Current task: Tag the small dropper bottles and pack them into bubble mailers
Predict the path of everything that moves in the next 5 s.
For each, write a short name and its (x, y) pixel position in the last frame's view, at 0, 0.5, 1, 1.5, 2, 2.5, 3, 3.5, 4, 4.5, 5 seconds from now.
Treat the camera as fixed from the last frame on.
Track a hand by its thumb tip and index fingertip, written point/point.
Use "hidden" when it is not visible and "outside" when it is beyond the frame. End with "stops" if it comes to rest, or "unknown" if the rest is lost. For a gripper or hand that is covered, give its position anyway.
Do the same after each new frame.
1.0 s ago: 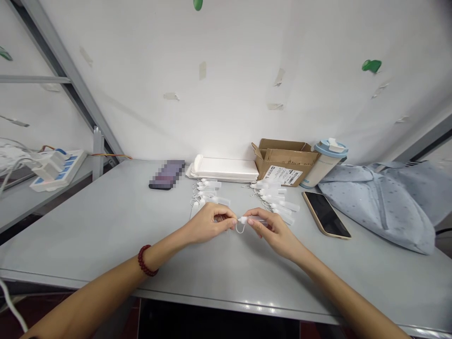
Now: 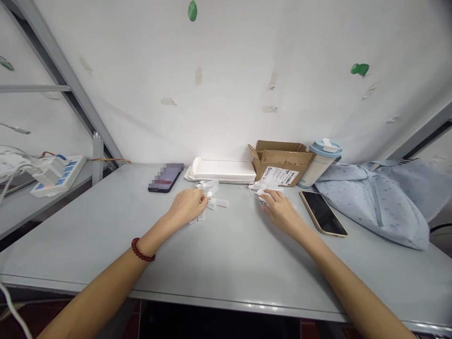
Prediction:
small clear dropper bottle with white cap: hidden hidden (264, 197) (259, 197) (245, 209) (253, 202) (249, 207) (248, 208) stops
left hand: (206, 197)/(199, 206) (208, 195)/(197, 204) (210, 196)/(200, 206) (214, 196)/(202, 207) (232, 213)/(233, 216) (230, 209)/(227, 223) (231, 211)/(235, 212) (234, 211)/(235, 222) (234, 211)/(234, 221) stops
right hand: (266, 205)/(260, 197) (269, 204)/(263, 196) (266, 205)/(263, 201) (263, 199)/(265, 199) (254, 207)/(257, 209) (263, 200)/(261, 198) (259, 204)/(258, 203) (259, 205)/(257, 205) (257, 205)/(256, 205) (252, 212)/(249, 209) (255, 211)/(250, 209)

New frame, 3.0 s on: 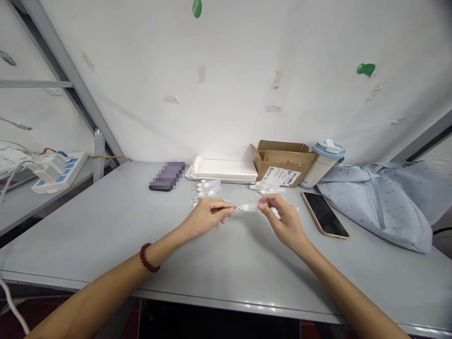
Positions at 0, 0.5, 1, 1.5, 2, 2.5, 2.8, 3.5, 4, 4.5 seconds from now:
small clear dropper bottle with white cap: (251, 207) (250, 209) (250, 209) (246, 211) (249, 210) (248, 210) (245, 214) (245, 220) (244, 221) (245, 215)
left hand: (233, 211)/(237, 212) (236, 211)/(236, 222) (236, 211)/(236, 222) (232, 209)/(231, 220) (234, 210)/(233, 219) (233, 210)/(232, 221) (233, 214)/(230, 226) (233, 221)/(229, 234) (233, 224)/(229, 237) (236, 215)/(233, 229)
right hand: (261, 204)/(260, 203) (261, 205)/(259, 206) (260, 205)/(258, 206) (254, 213)/(251, 210) (257, 211)/(252, 210) (256, 211)/(252, 209) (254, 215)/(249, 213) (251, 218)/(247, 218) (249, 222)/(245, 220) (251, 217)/(249, 212)

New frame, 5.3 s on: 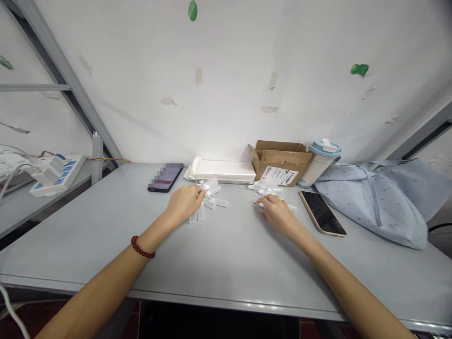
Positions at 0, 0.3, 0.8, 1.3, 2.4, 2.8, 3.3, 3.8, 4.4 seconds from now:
small clear dropper bottle with white cap: hidden hidden (259, 206) (252, 220) (253, 222) (251, 224) (250, 230) (248, 232) (251, 225)
left hand: (206, 190)/(199, 201) (203, 187)/(199, 188) (220, 203)/(221, 199) (232, 220)/(234, 222) (237, 221)/(238, 227) (237, 223)/(237, 230) (237, 236)/(234, 245) (235, 237)/(231, 245) (236, 226)/(237, 231)
right hand: (264, 209)/(257, 204) (265, 209)/(258, 203) (256, 208)/(251, 204) (248, 218)/(239, 218) (245, 220)/(240, 223) (244, 223)/(238, 224) (243, 232)/(236, 224) (240, 234)/(234, 229) (243, 224)/(240, 222)

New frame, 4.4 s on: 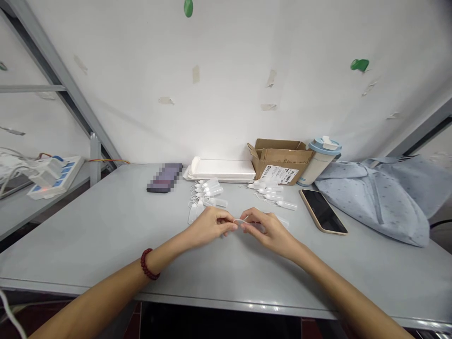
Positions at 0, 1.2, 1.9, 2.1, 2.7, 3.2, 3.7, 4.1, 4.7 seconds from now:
small clear dropper bottle with white cap: (251, 225) (255, 223) (255, 223) (255, 223) (255, 222) (254, 224) (252, 227) (252, 226) (211, 188)
left hand: (236, 226)/(237, 231) (238, 221)/(238, 226) (239, 219)/(238, 225) (239, 219)/(238, 225) (239, 218)/(238, 223) (239, 221)/(238, 226) (240, 230)/(238, 236) (238, 228)/(240, 232) (208, 195)/(205, 199)
right hand: (243, 224)/(240, 222) (245, 220)/(244, 220) (245, 220)/(245, 220) (246, 220)/(245, 221) (246, 219)/(245, 221) (245, 221)/(244, 221) (242, 226)/(240, 224) (242, 224)/(239, 221) (259, 212)/(257, 206)

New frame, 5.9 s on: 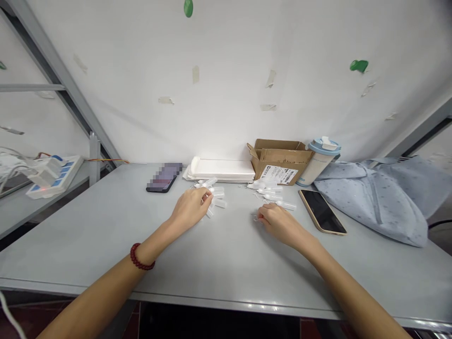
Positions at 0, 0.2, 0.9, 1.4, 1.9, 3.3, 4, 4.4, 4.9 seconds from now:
small clear dropper bottle with white cap: hidden hidden (269, 215) (250, 222) (248, 223) (246, 230) (243, 215) (243, 220) (242, 221)
left hand: (212, 196)/(212, 200) (214, 197)/(214, 203) (217, 201)/(215, 210) (231, 211)/(234, 215) (234, 218)/(234, 224) (232, 228)/(234, 235) (230, 214)/(232, 219) (231, 219)/(230, 226) (233, 221)/(232, 228)
right hand: (266, 217)/(262, 225) (263, 218)/(261, 220) (267, 214)/(265, 216) (248, 225)/(243, 222) (246, 227)/(239, 222) (244, 234)/(238, 232) (246, 221)/(242, 215) (245, 225)/(239, 219) (244, 226)/(238, 221)

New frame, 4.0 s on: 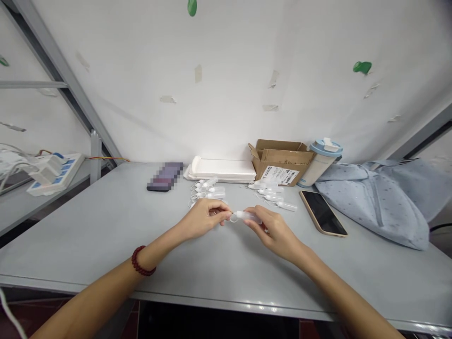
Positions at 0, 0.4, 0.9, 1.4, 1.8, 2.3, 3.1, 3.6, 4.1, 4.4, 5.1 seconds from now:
small clear dropper bottle with white cap: (244, 216) (244, 220) (243, 221) (241, 215) (208, 190) (209, 189) hidden hidden hidden hidden hidden
small clear dropper bottle with white cap: (287, 237) (287, 237) (287, 237) hidden hidden hidden (249, 227) stops
left hand: (231, 214)/(232, 220) (232, 219)/(231, 226) (234, 222)/(233, 228) (230, 213)/(228, 219) (206, 188)/(203, 194) (204, 187)/(204, 188) (237, 220)/(237, 228) (234, 215)/(234, 223) (235, 219)/(237, 225) (239, 223)/(240, 230) (238, 222)/(239, 229)
right hand: (247, 221)/(243, 216) (246, 225)/(240, 220) (245, 227)/(239, 222) (249, 221)/(244, 214) (260, 224)/(264, 215) (269, 227)/(266, 226) (244, 227)/(238, 232) (243, 229)/(239, 231) (245, 225)/(239, 226) (243, 228)/(239, 232) (243, 231)/(241, 236)

